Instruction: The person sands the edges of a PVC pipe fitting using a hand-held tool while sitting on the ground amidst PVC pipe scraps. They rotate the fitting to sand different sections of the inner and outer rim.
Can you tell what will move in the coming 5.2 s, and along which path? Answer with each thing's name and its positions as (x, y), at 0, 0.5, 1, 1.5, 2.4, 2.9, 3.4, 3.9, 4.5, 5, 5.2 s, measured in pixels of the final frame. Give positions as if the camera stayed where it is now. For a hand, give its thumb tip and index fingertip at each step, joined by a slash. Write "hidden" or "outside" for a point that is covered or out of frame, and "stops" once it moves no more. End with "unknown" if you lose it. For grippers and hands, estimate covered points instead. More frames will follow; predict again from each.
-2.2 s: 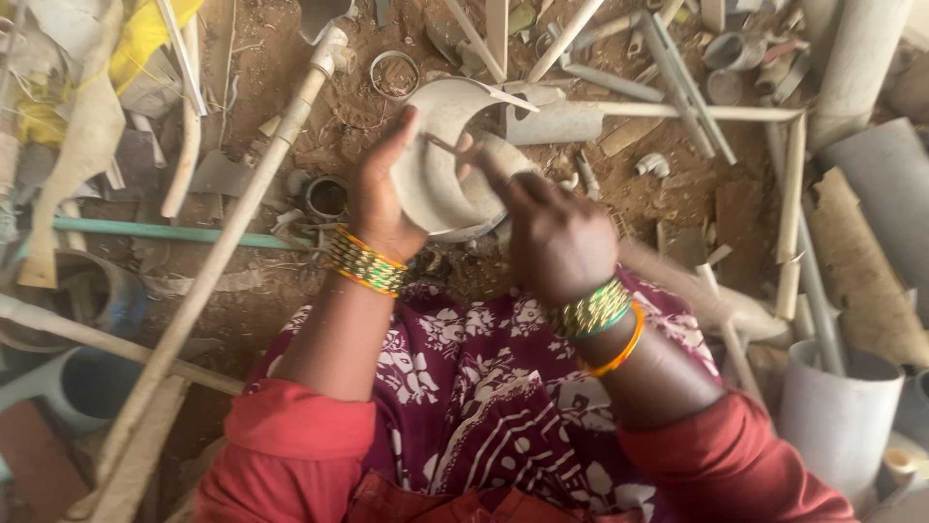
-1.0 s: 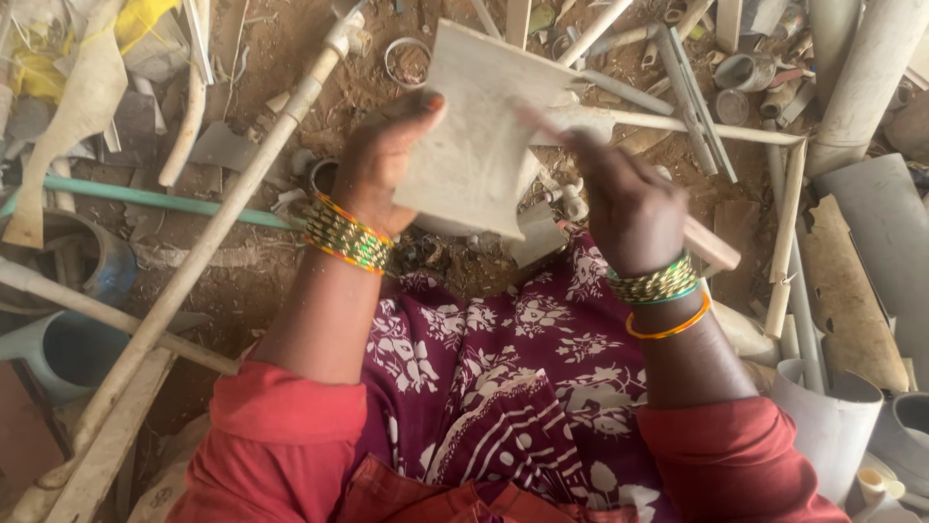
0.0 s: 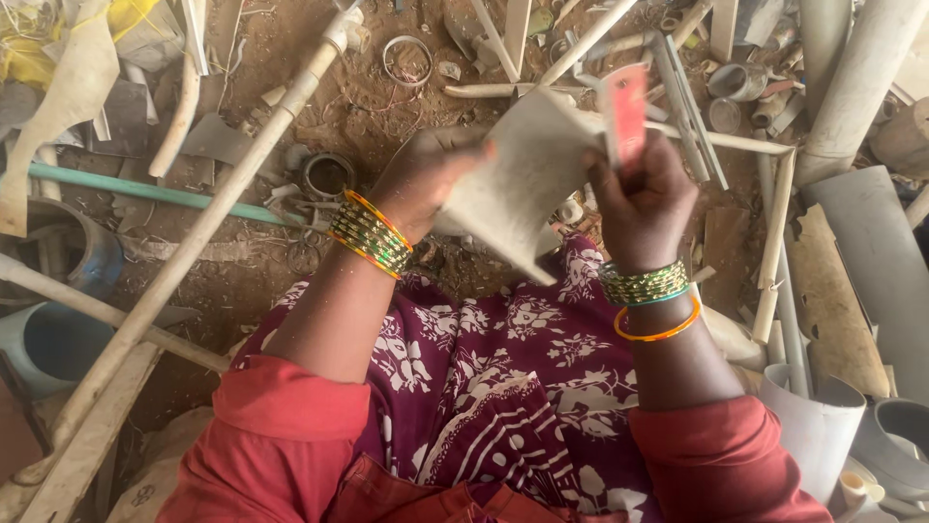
curved off-white PVC pipe piece: (520, 177) (507, 104) (483, 116) (378, 41) (385, 46) (416, 60) (406, 48) (395, 52) (380, 50) (416, 43) (465, 59)
red blade tool with wooden handle: (627, 145) (640, 159) (710, 152) (514, 163) (535, 170) (451, 173) (447, 181) (498, 109) (486, 119) (473, 155) (478, 138)
left hand: (488, 150)/(504, 150) (485, 136)/(451, 70) (472, 129)/(481, 112) (356, 80)/(367, 38) (362, 96)/(354, 36) (382, 106)/(384, 52) (368, 126)/(391, 52) (359, 134)/(324, 27) (343, 119)/(311, 18) (360, 95)/(378, 36) (384, 98)/(380, 23)
right hand: (596, 156)/(616, 161) (614, 140)/(618, 137) (782, 141)/(750, 110) (540, 204)/(540, 145) (557, 185)/(522, 136) (492, 217)/(470, 156) (484, 214)/(461, 163) (539, 187)/(508, 127) (531, 181)/(507, 131) (517, 204)/(478, 160) (550, 191)/(498, 141)

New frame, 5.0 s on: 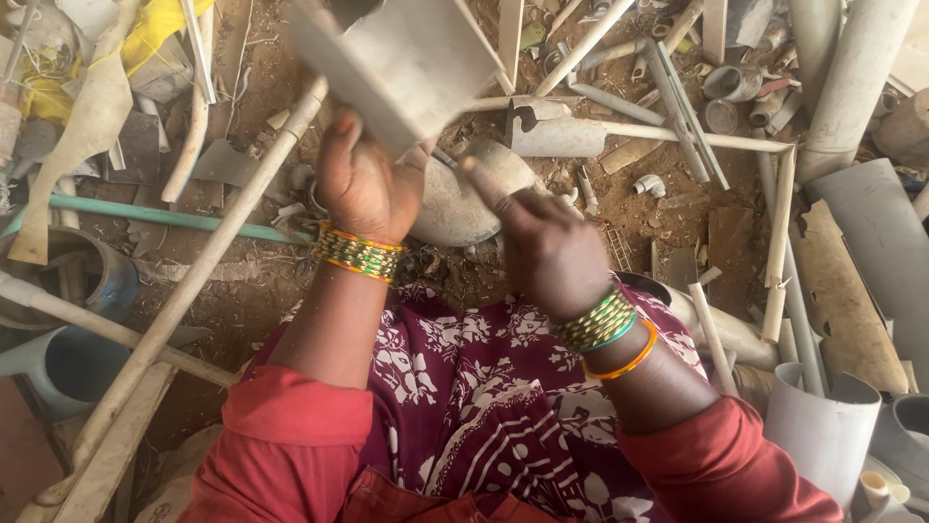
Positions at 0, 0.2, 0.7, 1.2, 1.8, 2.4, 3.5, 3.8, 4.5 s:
curved off-white PVC pipe piece: (404, 65) (452, 79) (388, 98) (354, 95) (325, 94) (342, 99) (406, 102) (398, 104) (366, 104)
red blade tool with wooden handle: (464, 170) (469, 153) (473, 137) (466, 157) (481, 188) (481, 178) (478, 154) (480, 161) (431, 239)
left hand: (351, 118)/(368, 60) (374, 120)/(370, 48) (317, 104)/(327, 49) (292, 117)/(295, 44) (270, 127)/(262, 44) (285, 121)/(297, 65) (336, 117)/(364, 79) (320, 112)/(349, 76) (303, 119)/(324, 62)
right hand: (510, 215)/(469, 174) (542, 201)/(488, 155) (532, 191)/(491, 149) (511, 202)/(489, 160) (505, 231)/(477, 202) (511, 219)/(496, 203) (499, 217)/(482, 171) (509, 215)/(491, 170) (461, 257)/(441, 210)

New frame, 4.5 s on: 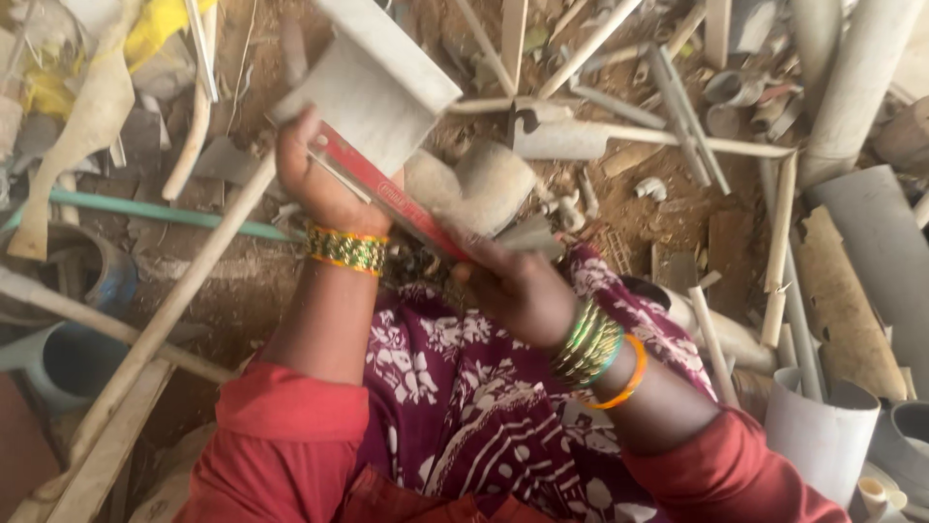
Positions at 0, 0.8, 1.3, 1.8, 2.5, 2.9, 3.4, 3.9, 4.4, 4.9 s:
curved off-white PVC pipe piece: (369, 96) (426, 110) (482, 93) (510, 126) (601, 86) (553, 120) (429, 117) (415, 118) (396, 129) (368, 116)
red blade tool with wooden handle: (433, 232) (500, 170) (546, 123) (573, 152) (608, 160) (602, 165) (655, 134) (459, 153) (419, 167) (393, 226)
left hand: (306, 109)/(327, 52) (356, 76)/(356, 68) (431, 93)/(427, 45) (474, 112)/(480, 59) (440, 147)/(440, 69) (502, 152)/(511, 120) (369, 101)/(416, 72) (355, 118)/(405, 73) (351, 128)/(382, 92) (352, 130)/(359, 116)
right hand: (463, 251)/(444, 204) (519, 200)/(505, 152) (554, 188)/(552, 121) (572, 171)/(587, 106) (573, 157)/(593, 133) (550, 171)/(550, 176) (605, 181)/(653, 128) (479, 224)/(480, 150) (455, 242)/(435, 188) (444, 252)/(435, 226)

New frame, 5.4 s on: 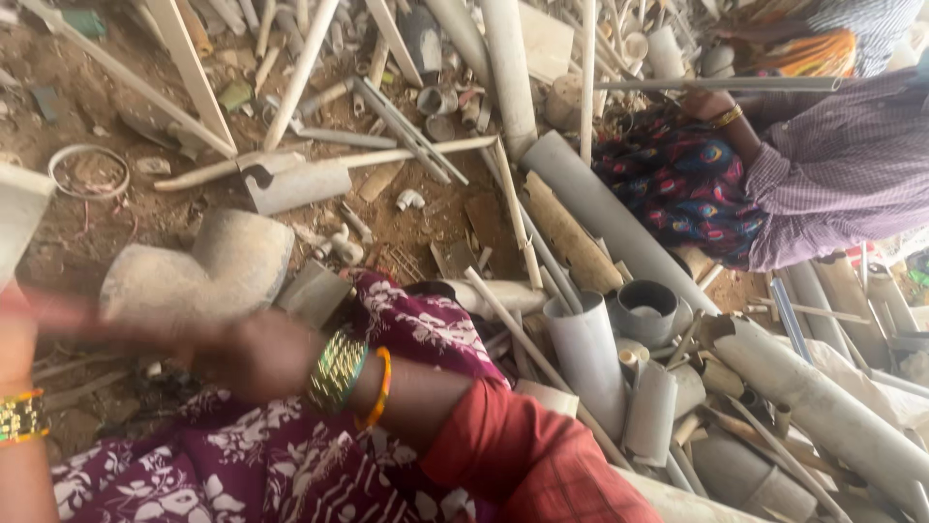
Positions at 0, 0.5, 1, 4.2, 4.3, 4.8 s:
curved off-white PVC pipe piece: (17, 218) (36, 224) (36, 225) (22, 218) (37, 220) outside
red blade tool with wooden handle: (116, 325) (129, 290) (136, 306) (167, 281) (176, 248) (170, 315)
left hand: (17, 262)/(28, 250) (38, 246)/(53, 241) (50, 265)/(59, 261) outside outside outside
right hand: (193, 359)/(153, 324) (193, 334)/(146, 286) (189, 356)/(139, 284) (240, 307)/(201, 279) (233, 299)/(204, 256) (228, 342)/(198, 292)

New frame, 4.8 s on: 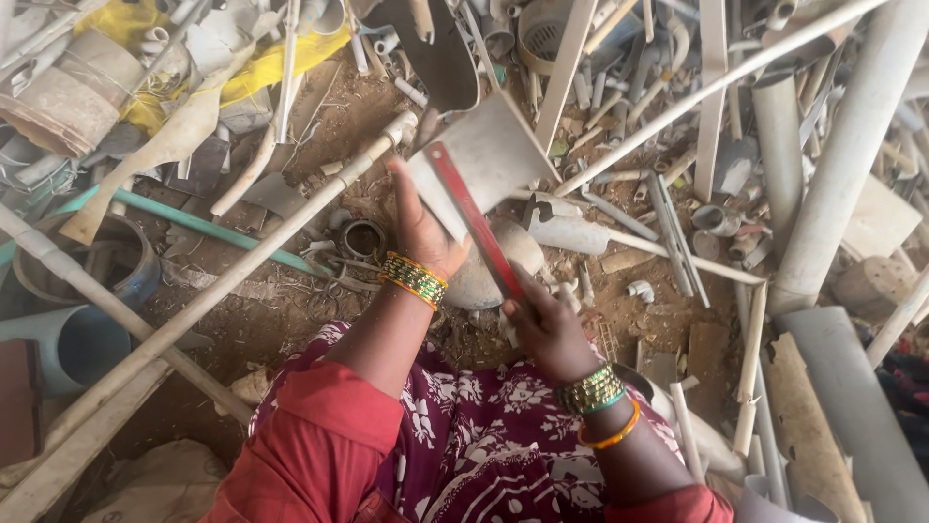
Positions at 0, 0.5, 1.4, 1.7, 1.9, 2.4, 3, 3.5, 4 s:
curved off-white PVC pipe piece: (482, 163) (534, 229) (465, 236) (487, 188) (499, 203) (501, 226) (491, 236) (496, 235) (503, 239)
red blade tool with wooden handle: (496, 261) (522, 283) (539, 351) (547, 304) (554, 288) (548, 282) (540, 283) (548, 320) (499, 313)
left hand: (386, 167)/(438, 119) (449, 248)/(451, 182) (416, 216)/(445, 197) (430, 189)/(451, 171) (438, 199)/(457, 172) (436, 220)/(469, 201) (423, 233)/(465, 216) (431, 239)/(464, 215) (445, 240)/(473, 215)
right hand: (518, 299)/(518, 256) (530, 325)/(530, 280) (493, 369)/(481, 330) (553, 326)/(548, 291) (581, 319)/(581, 283) (562, 355)/(550, 313) (546, 344)/(537, 304) stops

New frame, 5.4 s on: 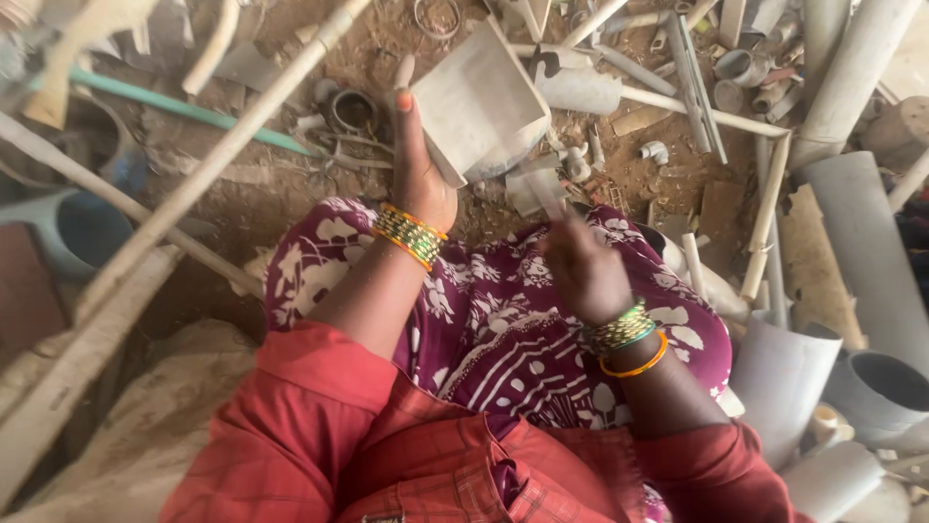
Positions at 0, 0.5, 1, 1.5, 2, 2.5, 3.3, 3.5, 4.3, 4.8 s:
curved off-white PVC pipe piece: (479, 105) (450, 84) (459, 110) (452, 117) (474, 127) (448, 99) (515, 137) (522, 168) hidden hidden
red blade tool with wooden handle: (555, 211) (694, 148) (498, 225) (511, 232) (477, 227) (533, 216) (577, 198) (660, 269) outside outside
left hand: (412, 114)/(407, 64) (370, 81)/(388, 41) (381, 103)/(396, 65) (380, 103)/(405, 72) (400, 115)/(424, 74) (425, 111)/(383, 54) (509, 204)/(483, 118) (492, 213)/(493, 206) unknown
right hand: (548, 240)/(559, 197) (637, 224)/(691, 170) (513, 275)/(508, 215) (519, 270)/(509, 211) (529, 259)/(510, 205) (534, 252)/(529, 200) (530, 246)/(544, 209) (506, 252)/(521, 204) outside outside

